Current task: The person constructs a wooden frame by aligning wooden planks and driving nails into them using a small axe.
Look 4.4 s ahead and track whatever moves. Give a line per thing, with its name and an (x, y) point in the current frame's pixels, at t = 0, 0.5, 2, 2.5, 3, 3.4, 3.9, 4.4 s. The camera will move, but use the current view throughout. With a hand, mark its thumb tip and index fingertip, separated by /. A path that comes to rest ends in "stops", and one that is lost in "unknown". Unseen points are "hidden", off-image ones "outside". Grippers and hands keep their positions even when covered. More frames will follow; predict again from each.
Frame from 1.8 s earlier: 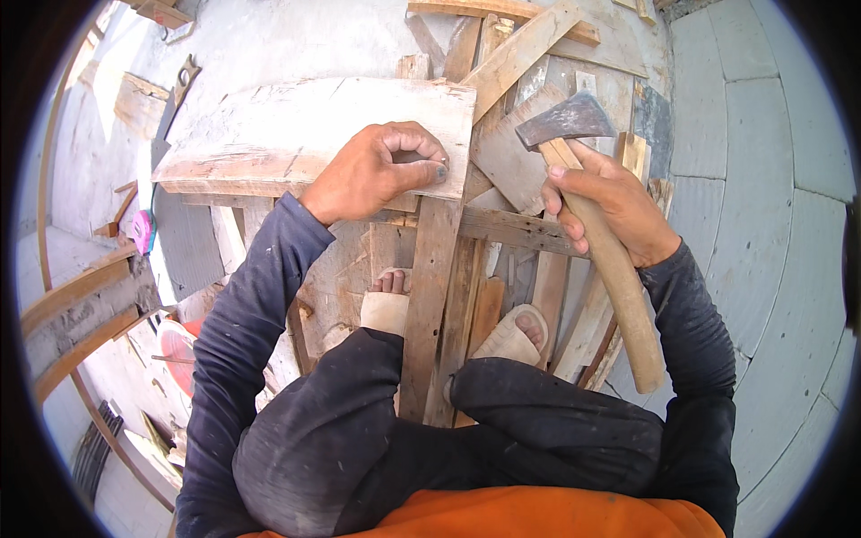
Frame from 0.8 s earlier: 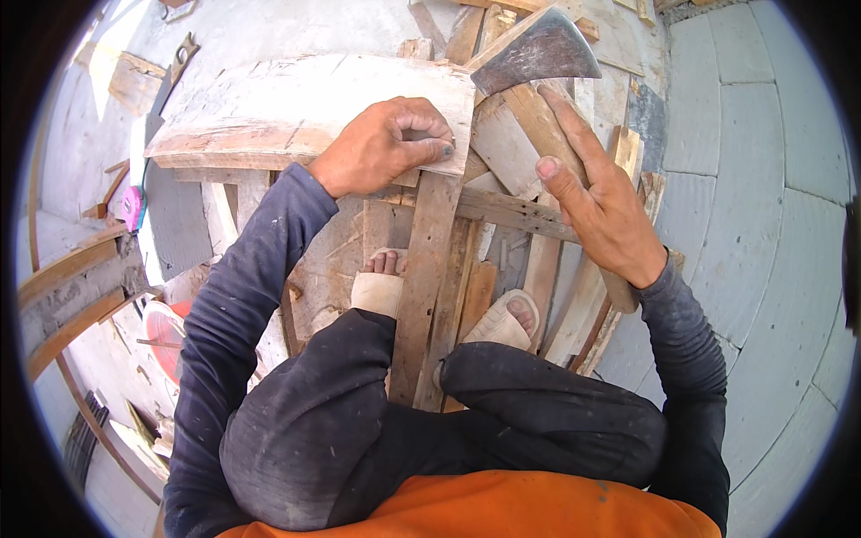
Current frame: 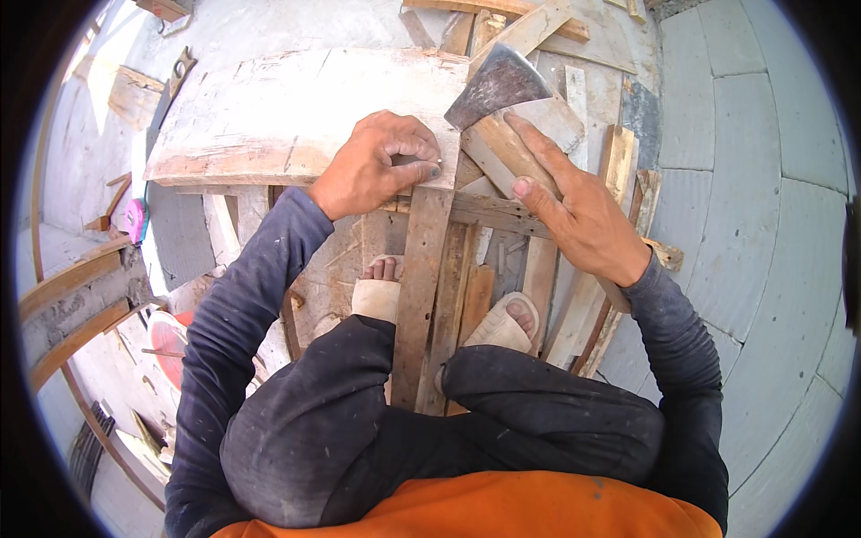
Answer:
small axe with wooden handle: (519, 152) (525, 156) (505, 211) (523, 196) (510, 206) (547, 205) (551, 224) (554, 213)
wide plywood panel with edge batten: (303, 114) (301, 115) (299, 114) (303, 114) (300, 112) (301, 121) (297, 105) (294, 84)
long wooden plank: (420, 280) (420, 280) (420, 280) (420, 280) (420, 280) (420, 280) (420, 280) (421, 240)
small nail: (439, 163) (437, 166) hidden (444, 178) (438, 148) (434, 123) (432, 83) hidden
left hand: (429, 169)/(431, 160) (425, 173)/(428, 166) (430, 185)/(434, 175) (433, 183)/(433, 172) (427, 183)/(430, 173) (372, 168)/(392, 117) (348, 128)/(382, 81) (345, 95)/(392, 46)
right hand: (519, 184)/(515, 124) (523, 188)/(523, 114) (502, 226)/(510, 186) (508, 216)/(518, 177) (501, 222)/(509, 184) (534, 217)/(552, 197) (519, 210)/(544, 161) (417, 234)/(453, 216)

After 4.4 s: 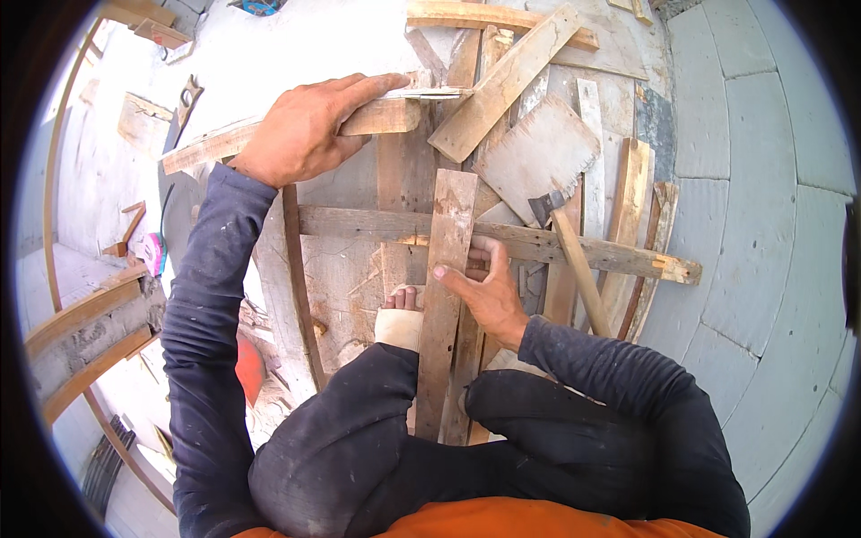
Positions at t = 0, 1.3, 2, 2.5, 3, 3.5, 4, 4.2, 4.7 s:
long wooden plank: (443, 289) (424, 263) (433, 288) (421, 292) (430, 303) (426, 310) (424, 283) (421, 281) (421, 275)
small nail: hidden hidden (458, 96) (451, 104) (457, 120) (459, 108) stops
left hand: (357, 130)/(401, 76) (379, 117)/(387, 62) (433, 154)/(397, 79) (465, 149)/(394, 94) (471, 156)/(421, 105) (405, 111)/(413, 91) (412, 161)/(410, 190) (440, 134)/(448, 164) (427, 127)/(438, 154)
right hand: (439, 267)/(474, 242) (397, 318)/(417, 269) (406, 314)/(433, 286) (394, 300)/(423, 278) (400, 295)/(432, 270) (401, 301)/(438, 271) (407, 310)/(439, 273) stops

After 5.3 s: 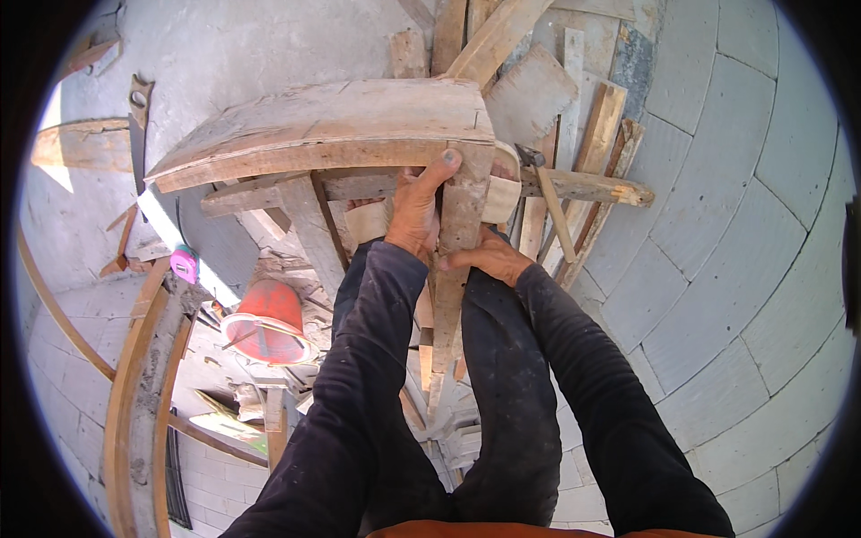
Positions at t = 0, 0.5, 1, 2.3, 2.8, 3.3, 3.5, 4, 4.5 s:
small axe with wooden handle: (552, 198) (552, 198) (548, 197) (549, 216) (585, 66) (608, 25) (557, 131) (557, 96) (551, 143)
right hand: (444, 266)/(450, 219) (441, 267)/(447, 219) (542, 220)/(561, 210) (539, 288)/(567, 229) (612, 157)/(609, 91) (633, 110)/(631, 42) (617, 195)/(593, 119) (610, 172)/(596, 84) (611, 209)/(588, 124)

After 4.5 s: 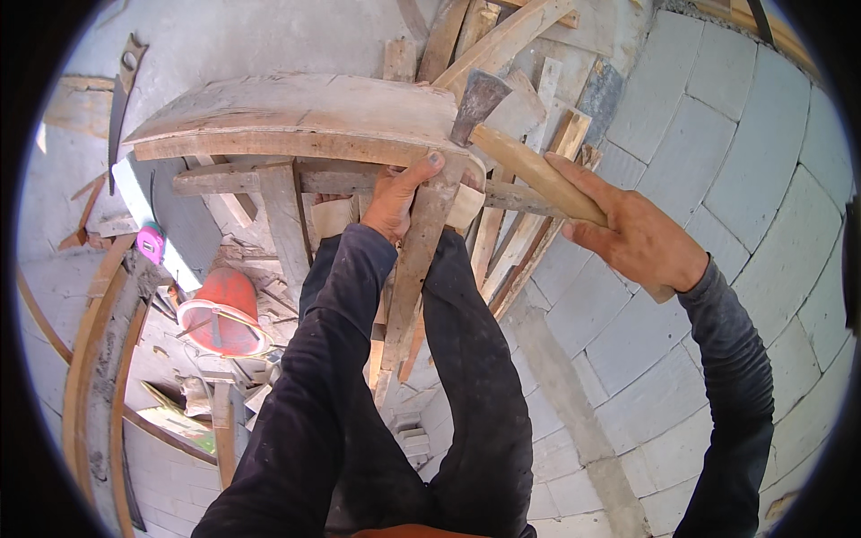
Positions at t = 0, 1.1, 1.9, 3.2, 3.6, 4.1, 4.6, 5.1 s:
small axe with wooden handle: (527, 164) (570, 123) (361, 307) (426, 270) (416, 269) (393, 278) (258, 244) (152, 351)
wide plywood panel with edge batten: (299, 117) (293, 123) (229, 115) stops
long wooden plank: (417, 252) (425, 252) (404, 284) stops
small nail: hidden hidden hidden hidden hidden hidden (234, 322) (251, 431)
left hand: (437, 157)/(431, 140) (448, 163)/(448, 148) (234, 303)/(236, 299) (179, 244)/(179, 246) (179, 250)/(180, 251) (174, 268)/(180, 270) (236, 319)/(236, 318) (252, 440)/(250, 421)
right hand: (572, 223)/(561, 151) (582, 195)/(598, 140) (386, 345)/(399, 334) (380, 350)/(409, 333) (373, 353)/(401, 335) (362, 362)/(389, 342) (291, 349)/(300, 313) (243, 426)/(242, 395)

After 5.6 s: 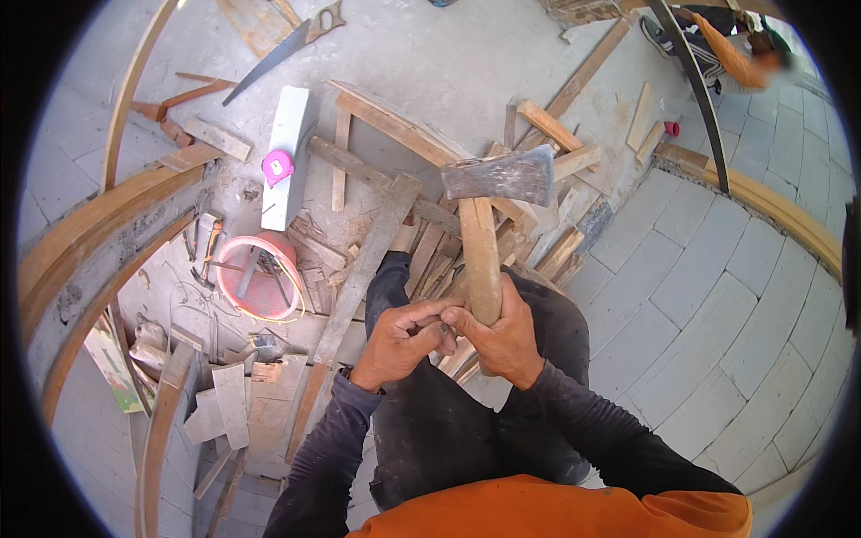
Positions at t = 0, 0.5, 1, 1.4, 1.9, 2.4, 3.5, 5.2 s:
small axe with wooden handle: (480, 242) (477, 260) (529, 232) (585, 250) (571, 237) (577, 220) (571, 227) (588, 205)
wide plywood panel with edge batten: (424, 139) (424, 139) (424, 139) (424, 139) (424, 139) (424, 139) (434, 154) (451, 158)
small nail: (433, 320) (477, 262) (506, 224) (521, 202) (518, 206) (516, 204) (519, 209) hidden
left hand: (442, 325)/(460, 305) (474, 335)/(470, 323) (501, 283)/(499, 276) (519, 204)/(515, 205) (515, 208)/(508, 207) (514, 208)/(505, 208) (499, 208)/(485, 217) (513, 222)/(503, 224)
right hand: (447, 310)/(470, 285) (477, 318)/(490, 293) (528, 281)/(532, 265) (583, 278)/(579, 263) (573, 266)/(578, 237) (579, 247)/(583, 218) (576, 255)/(578, 220) (587, 242)/(592, 209)

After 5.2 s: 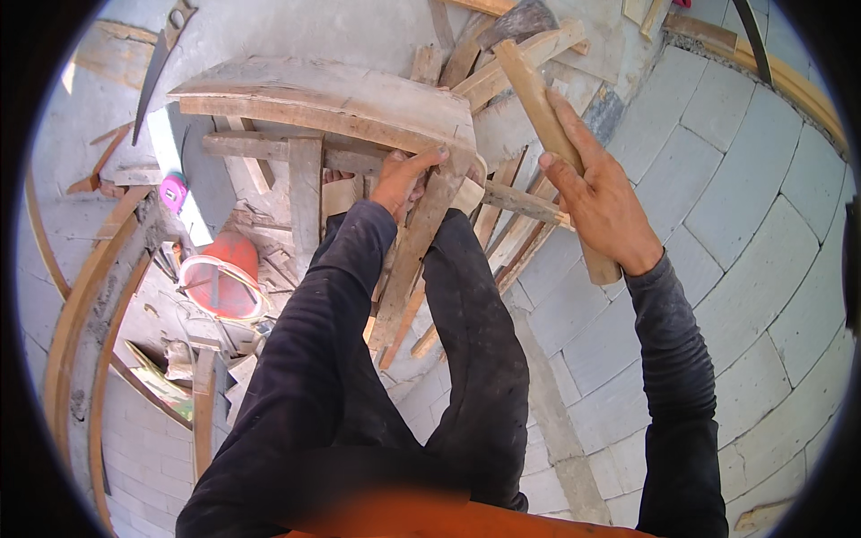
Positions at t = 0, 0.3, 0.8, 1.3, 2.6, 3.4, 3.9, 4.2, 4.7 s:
small axe with wooden handle: (534, 101) (518, 123) (546, 92) (505, 162) (416, 330) (289, 299) (261, 230) (262, 178) (240, 147)
long wooden plank: (414, 242) (411, 243) (407, 244) (404, 245) (434, 261) (434, 261) (434, 261) (434, 261) (444, 216)
left hand: (444, 150)/(434, 156) (445, 147)/(435, 151) (446, 149)/(436, 153) (446, 147)/(440, 152) (297, 289)/(300, 297) (283, 269)/(296, 279) (242, 187)/(248, 196) (239, 141)/(252, 153) (228, 105)/(242, 119)
right hand: (544, 168)/(548, 106) (542, 172)/(542, 110) (537, 169)/(546, 104) (533, 196)/(527, 136) (411, 335)/(410, 327) (314, 349)/(333, 287) (462, 234)/(482, 225) (421, 238)/(459, 217) (401, 231)/(442, 208)

